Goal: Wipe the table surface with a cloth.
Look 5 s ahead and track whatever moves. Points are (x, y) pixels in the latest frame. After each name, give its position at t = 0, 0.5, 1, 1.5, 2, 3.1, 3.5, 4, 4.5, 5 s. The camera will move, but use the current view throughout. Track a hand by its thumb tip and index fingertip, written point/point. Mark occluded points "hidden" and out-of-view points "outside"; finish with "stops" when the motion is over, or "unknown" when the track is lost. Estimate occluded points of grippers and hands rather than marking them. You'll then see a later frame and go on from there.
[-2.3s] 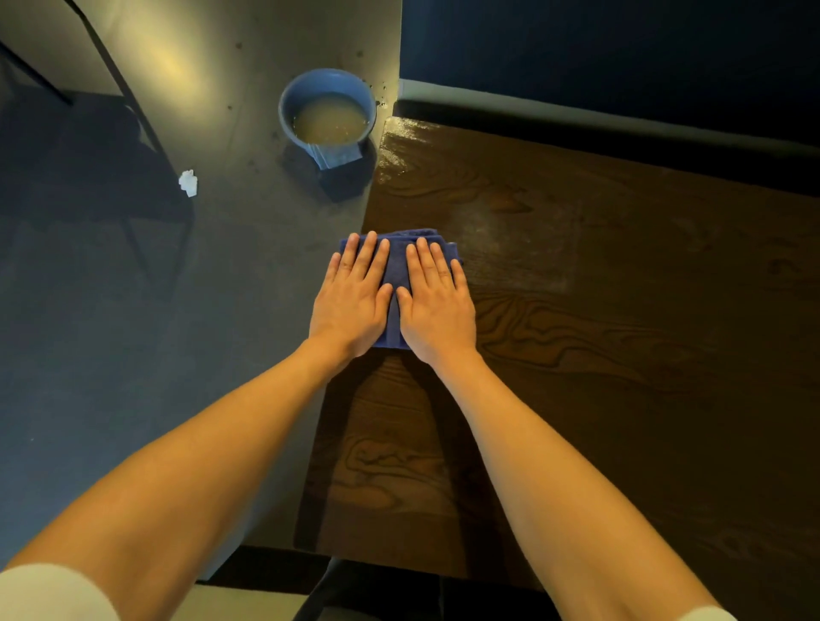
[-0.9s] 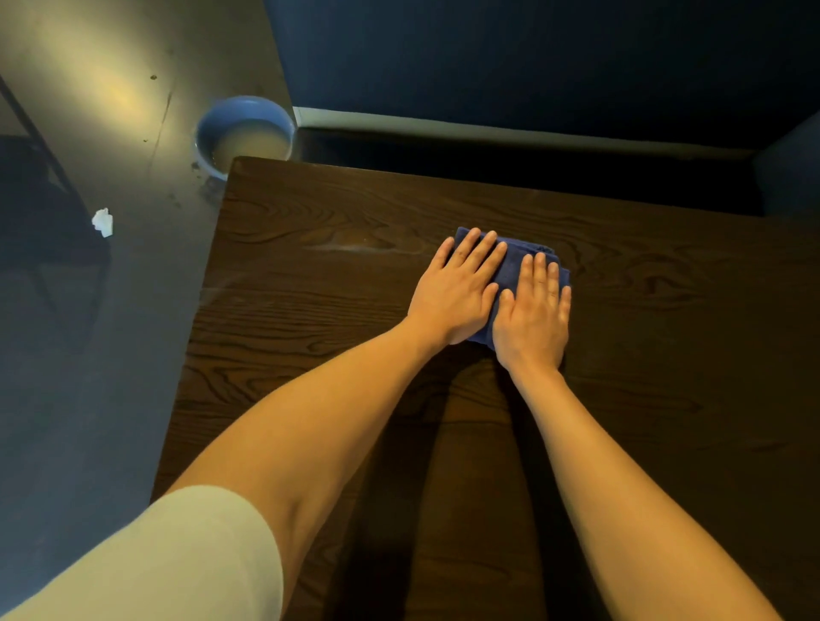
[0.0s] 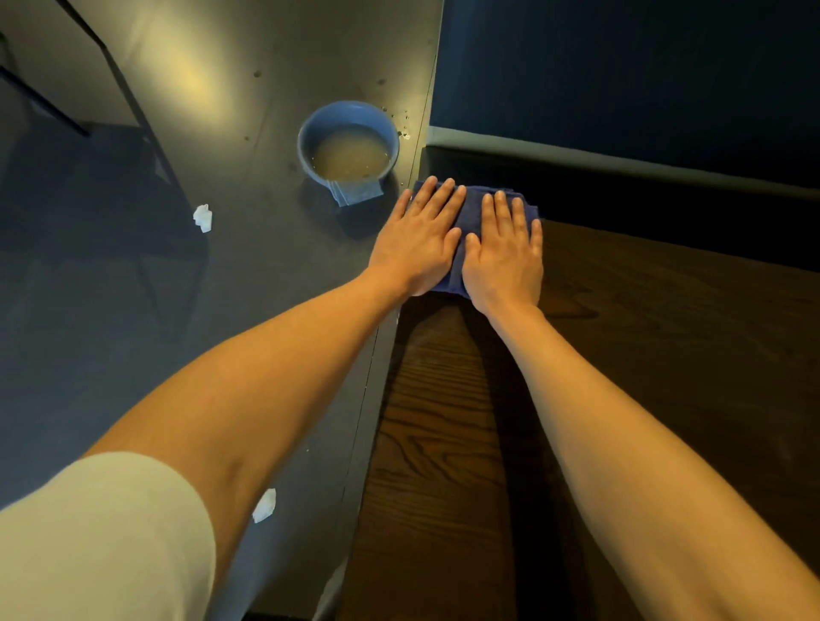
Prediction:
folded blue cloth: (469, 241) (436, 342) (452, 516) (451, 481) (423, 529) outside (681, 596) (653, 476) (611, 423) (560, 365)
left hand: (457, 227)/(455, 186) (420, 338)/(410, 289) (442, 520)/(419, 455) (440, 481)/(432, 421) (409, 539)/(406, 468) outside (689, 603)/(670, 520) (530, 450)/(506, 397) (478, 369)/(459, 322) (474, 311)/(450, 272)
right hand: (473, 233)/(494, 195) (437, 340)/(453, 293) (456, 520)/(464, 458) (456, 482)/(473, 426) (428, 529)/(452, 475) outside (688, 585)/(722, 531) (592, 458)/(641, 409) (571, 419)/(592, 371) (520, 367)/(539, 323)

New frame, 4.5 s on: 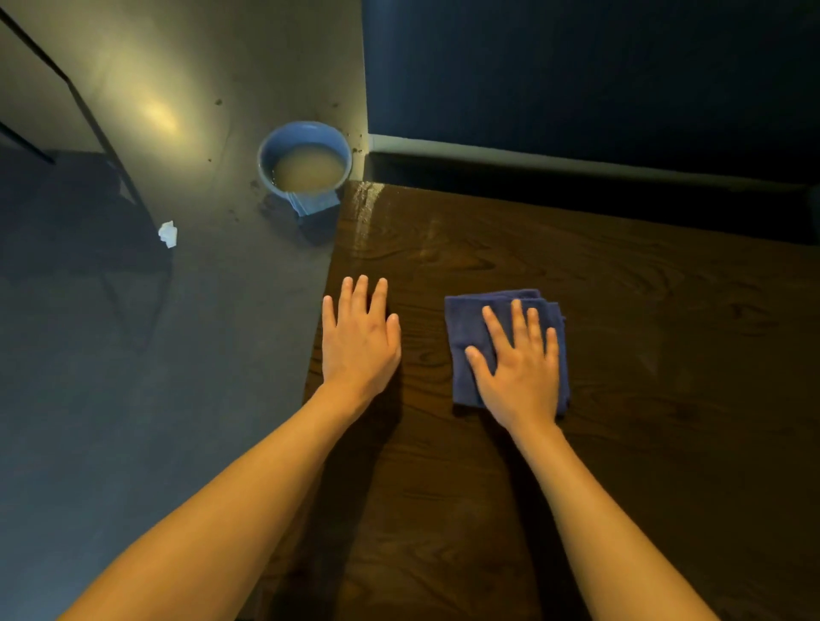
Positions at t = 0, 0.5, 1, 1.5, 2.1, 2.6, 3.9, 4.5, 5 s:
folded blue cloth: (507, 351) (464, 308) (409, 215) (463, 253) (532, 271) (614, 343) (627, 277) (669, 366) (663, 530)
left hand: (391, 310)/(376, 275) (386, 264)/(369, 236) (374, 266)/(363, 249) (433, 254)/(419, 230) (563, 271)/(548, 233) (652, 357)/(637, 309) (659, 283)/(646, 244) (705, 382)/(695, 334) (707, 565)/(698, 501)
right hand: (473, 349)/(493, 312) (430, 310)/(448, 277) (373, 208)/(393, 175) (434, 254)/(441, 220) (679, 304)/(690, 280) (731, 324)/(744, 302) (732, 333)/(741, 303) (742, 333)/(737, 308) (732, 393)/(733, 369)

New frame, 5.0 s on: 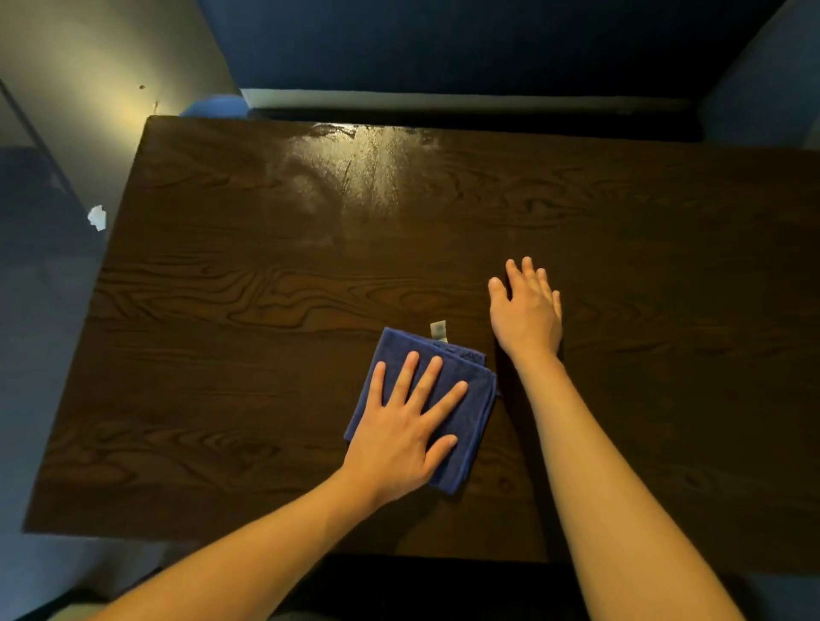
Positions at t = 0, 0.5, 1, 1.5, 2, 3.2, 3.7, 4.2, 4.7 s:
folded blue cloth: (422, 408) (285, 428) (242, 448) (410, 485) (524, 421) (517, 198) (528, 164) (635, 268) (647, 167)
left hand: (457, 435)/(459, 380) (310, 448)/(317, 394) (285, 468)/(270, 408) (452, 515)/(438, 448) (573, 439)/(550, 381) (548, 203)/(525, 166) (564, 166)/(542, 130) (671, 281)/(654, 236) (685, 168)/(662, 134)
right hand: (497, 278)/(514, 260) (438, 393)/(465, 364) (406, 444)/(427, 410) (530, 440)/(547, 416) (624, 417)/(636, 388) (622, 265)/(638, 237) (633, 229)/(650, 203) (729, 235)/(744, 212) (747, 232)/(758, 206)

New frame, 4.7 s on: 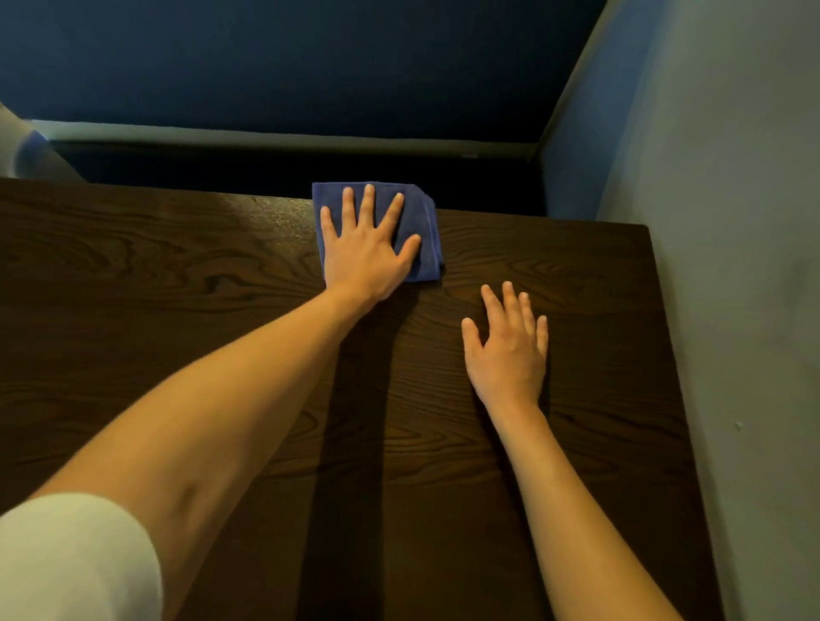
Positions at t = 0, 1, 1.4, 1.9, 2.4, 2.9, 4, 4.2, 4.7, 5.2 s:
folded blue cloth: (377, 233) (495, 257) (572, 255) (615, 340) (527, 444) (409, 577) (596, 449) (630, 509) outside outside
left hand: (413, 237)/(395, 195) (534, 272)/(519, 225) (610, 270)/(605, 225) (653, 383)/(658, 332) (564, 483)/(575, 418) outside/(462, 542) (639, 491)/(643, 429) (672, 563)/(686, 500) outside outside
right hand: (471, 316)/(491, 282) (583, 332)/(596, 307) (626, 350)/(644, 327) (664, 389)/(676, 364) (617, 469)/(630, 441) (536, 554)/(570, 519) outside/(673, 602) outside outside outside

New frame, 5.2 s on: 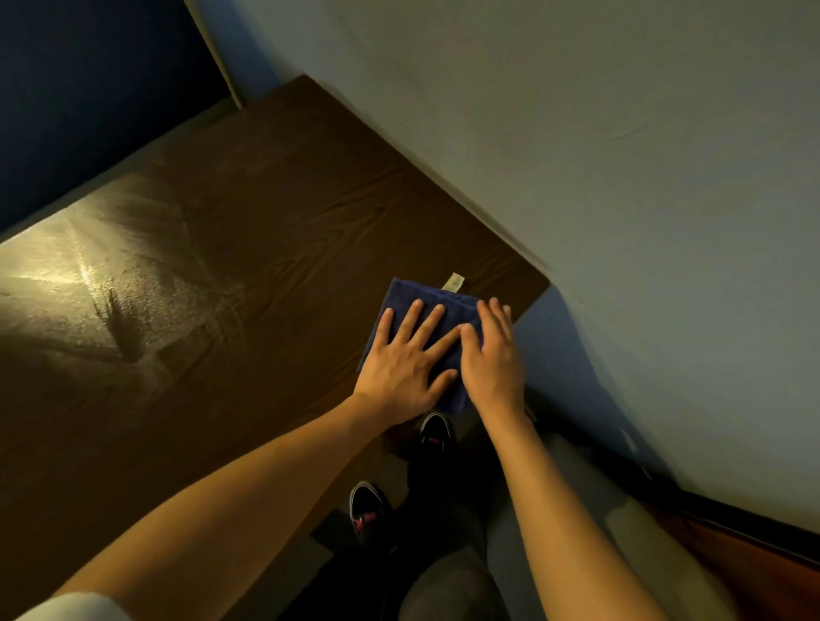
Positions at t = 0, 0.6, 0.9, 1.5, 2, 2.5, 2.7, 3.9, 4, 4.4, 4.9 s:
folded blue cloth: (424, 343) (277, 336) (214, 287) (171, 310) (135, 225) (3, 289) outside outside (140, 614) (270, 505) (295, 401)
left hand: (458, 367)/(459, 318) (311, 339)/(293, 296) (247, 282)/(218, 253) (207, 296)/(167, 279) (163, 213)/(128, 196) (36, 272)/outside (10, 316)/outside (162, 602)/(116, 565) (190, 594)/(143, 557) (319, 498)/(276, 458) (326, 395)/(299, 360)
right hand: (470, 322)/(483, 298) (334, 312)/(340, 279) (302, 278)/(303, 248) (226, 252)/(223, 225) (211, 222)/(205, 199) (174, 244)/(170, 215) (145, 275)/(142, 245) (150, 464)/(133, 432) (172, 457)/(154, 425) (276, 399)/(262, 378) (330, 354)/(320, 328)

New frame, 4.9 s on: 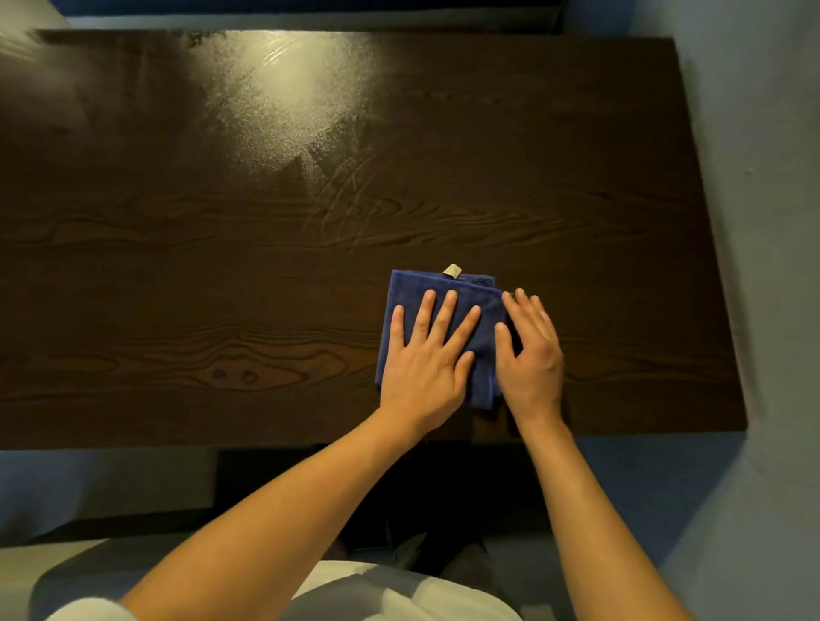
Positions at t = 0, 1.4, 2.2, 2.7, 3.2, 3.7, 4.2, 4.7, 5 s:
folded blue cloth: (442, 337) (15, 237) outside outside outside outside outside (30, 407) (99, 411)
left hand: (470, 354)/(470, 307) (37, 236)/(11, 201) outside outside outside outside outside (29, 457)/outside (74, 446)/(77, 406)
right hand: (502, 326)/(508, 297) (120, 233)/(133, 199) (29, 243)/(32, 210) outside outside outside outside (20, 458)/(1, 403) (83, 442)/(72, 388)

